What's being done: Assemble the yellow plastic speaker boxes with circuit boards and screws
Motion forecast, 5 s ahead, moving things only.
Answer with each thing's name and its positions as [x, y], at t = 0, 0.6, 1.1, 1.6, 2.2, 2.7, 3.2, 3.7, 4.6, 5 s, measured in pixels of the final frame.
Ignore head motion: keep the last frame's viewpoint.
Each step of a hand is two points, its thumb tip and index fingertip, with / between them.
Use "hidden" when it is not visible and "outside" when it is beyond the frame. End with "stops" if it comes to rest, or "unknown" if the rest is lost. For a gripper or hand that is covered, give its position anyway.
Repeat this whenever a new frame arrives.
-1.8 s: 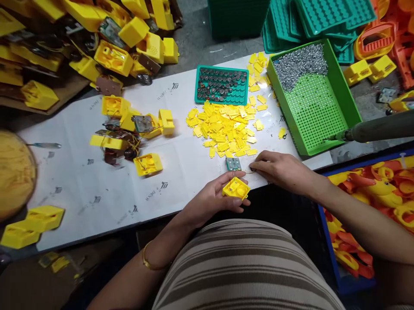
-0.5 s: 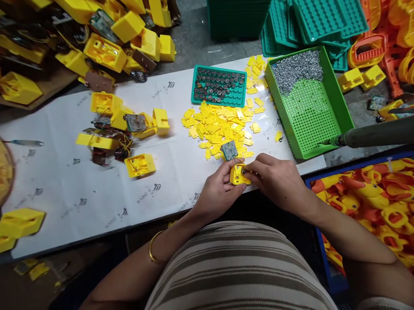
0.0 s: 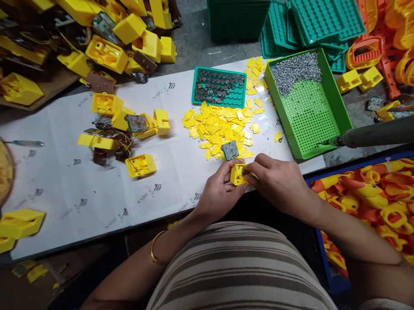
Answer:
yellow plastic speaker box: [239, 174] [239, 174] [238, 172] [238, 171] [235, 185] [230, 180] [231, 174] [229, 170] [232, 175] [232, 177]
small circuit board: [230, 150] [231, 149] [225, 149] [224, 150] [234, 156] [247, 164] [249, 174] [245, 171] stops
small round speaker: [244, 171] [244, 170] [244, 168] [242, 167] hidden hidden [236, 171] [232, 167] [236, 171] [236, 174]
left hand: [251, 185]/[243, 162] [249, 185]/[244, 161] [250, 182]/[241, 159] [248, 183]/[240, 161] [248, 186]/[241, 176] [241, 177]/[239, 171] [237, 174]/[235, 161] [227, 169]/[231, 159] [237, 184]/[236, 163] [237, 183]/[239, 167]
right hand: [253, 174]/[251, 173] [259, 172]/[251, 173] [247, 172]/[245, 166] [247, 171]/[245, 170] [257, 160]/[243, 144] [250, 167]/[250, 166] [255, 176]/[248, 175] [251, 181]/[250, 179] [255, 178]/[243, 161] [250, 177]/[246, 155]

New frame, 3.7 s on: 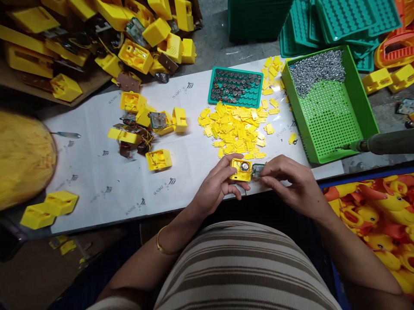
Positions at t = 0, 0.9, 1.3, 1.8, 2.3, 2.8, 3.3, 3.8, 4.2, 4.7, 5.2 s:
yellow plastic speaker box: [241, 170] [244, 175] [244, 176] [242, 176] [243, 177] [243, 180] [240, 177] [251, 174] [256, 170] [256, 173] [258, 160]
small circuit board: [259, 171] [261, 172] [258, 171] [251, 177] [251, 186] [244, 182] [244, 184] [253, 175] [257, 173] [257, 174] [258, 159]
left hand: [240, 169]/[244, 159] [250, 184]/[249, 163] [249, 183]/[251, 167] [247, 186]/[249, 167] [247, 185]/[248, 171] [242, 184]/[253, 170] [249, 183]/[256, 169] [260, 181]/[257, 169] [261, 179]/[259, 170] [261, 180]/[257, 173] [262, 159]/[261, 156]
right hand: [264, 182]/[263, 180] [268, 179]/[257, 161] [263, 178]/[260, 155] [259, 182]/[255, 174] [265, 194]/[248, 193] [253, 178]/[243, 177] [249, 177]/[245, 179] [254, 178]/[249, 160] [258, 173]/[251, 160] [253, 175]/[250, 166] outside

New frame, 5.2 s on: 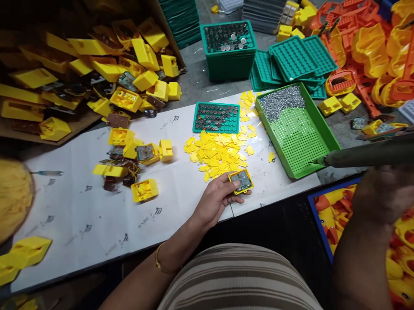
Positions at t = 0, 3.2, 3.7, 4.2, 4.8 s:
yellow plastic speaker box: [241, 182] [275, 173] [272, 171] [267, 172] [215, 162]
small circuit board: [241, 181] [276, 173] [273, 170] hidden hidden
grey electric screwdriver: [374, 154] [387, 159] [412, 142] [376, 159] [376, 159]
left hand: [244, 181]/[245, 177] [280, 173]/[278, 176] [278, 174]/[278, 170] [256, 185]/[266, 175] [217, 154]/[222, 149]
right hand: [373, 170]/[352, 149] [317, 162]/[312, 164] [405, 164]/[376, 138] [277, 175]/[272, 153] [226, 113]/[223, 113]

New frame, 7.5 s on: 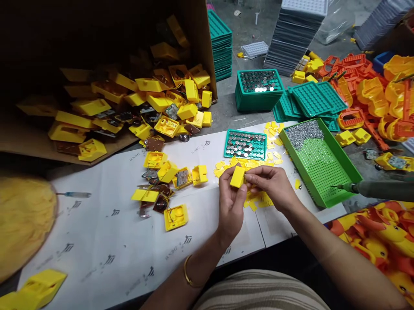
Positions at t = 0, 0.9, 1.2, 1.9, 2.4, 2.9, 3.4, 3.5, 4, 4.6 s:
yellow plastic speaker box: [238, 177] [241, 175] [245, 178] [254, 183] [259, 186] [259, 190] [259, 191] [262, 191] [262, 194] [256, 191]
silver button battery: hidden hidden hidden [275, 182] [272, 183] [269, 186] [266, 188] [268, 188] [264, 187] [259, 186]
left hand: [246, 184]/[237, 170] [242, 178]/[238, 165] [240, 178]/[244, 165] [249, 183]/[252, 171] [254, 186]/[257, 175] [257, 189]/[261, 180] [257, 189]/[260, 181] [258, 190]/[261, 181] [264, 195]/[264, 184] [255, 188]/[256, 177]
right hand: [244, 177]/[246, 176] [251, 174]/[251, 173] [262, 182]/[258, 177] [277, 179]/[272, 175] [276, 185]/[274, 179] [267, 188]/[261, 187] [271, 191]/[266, 188] [272, 188]/[267, 186] [266, 192]/[269, 183] [256, 148]/[253, 148]

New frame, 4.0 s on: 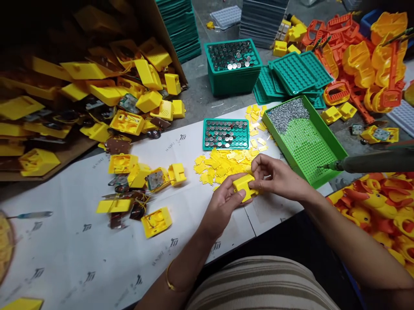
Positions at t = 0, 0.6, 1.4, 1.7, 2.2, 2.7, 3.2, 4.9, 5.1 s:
yellow plastic speaker box: [245, 188] [240, 185] [238, 183] [238, 185] [240, 187] [228, 180] [243, 188] [265, 189] [268, 185]
silver button battery: [246, 180] [243, 179] hidden hidden hidden [230, 173] [243, 185] hidden hidden
silver button battery: hidden hidden [243, 178] [242, 180] [238, 178] [232, 176] [246, 187] hidden hidden
left hand: [247, 188]/[248, 176] [237, 183]/[240, 170] [237, 182]/[239, 168] [240, 183]/[240, 171] [247, 190]/[244, 178] [225, 176]/[231, 166] [246, 192]/[241, 176] [263, 182]/[264, 177] [265, 180]/[267, 177]
right hand: [248, 186]/[252, 175] [237, 138]/[234, 137] [248, 181]/[244, 179] [246, 182]/[246, 183] [243, 193]/[243, 178] [240, 188]/[241, 179] [252, 192]/[245, 186] [299, 190]/[291, 178] outside

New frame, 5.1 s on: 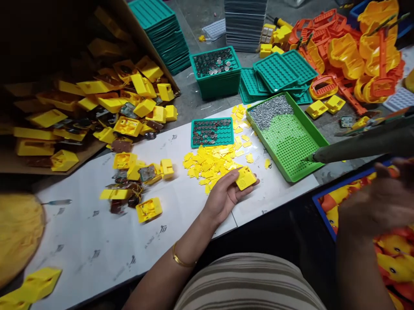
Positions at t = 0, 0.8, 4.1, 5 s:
yellow plastic speaker box: [245, 178] [264, 180] hidden hidden
grey electric screwdriver: [365, 145] [409, 91] hidden hidden
yellow battery cover: [248, 176] [268, 179] hidden hidden
yellow plastic speaker box: [149, 210] [149, 210] [161, 228] [145, 255]
left hand: [241, 172]/[245, 171] [268, 175]/[265, 171] [166, 236]/[159, 222] [136, 271]/[149, 241]
right hand: [380, 170]/[408, 143] [350, 94]/[347, 93] [171, 217]/[156, 216] [148, 206]/[151, 206]

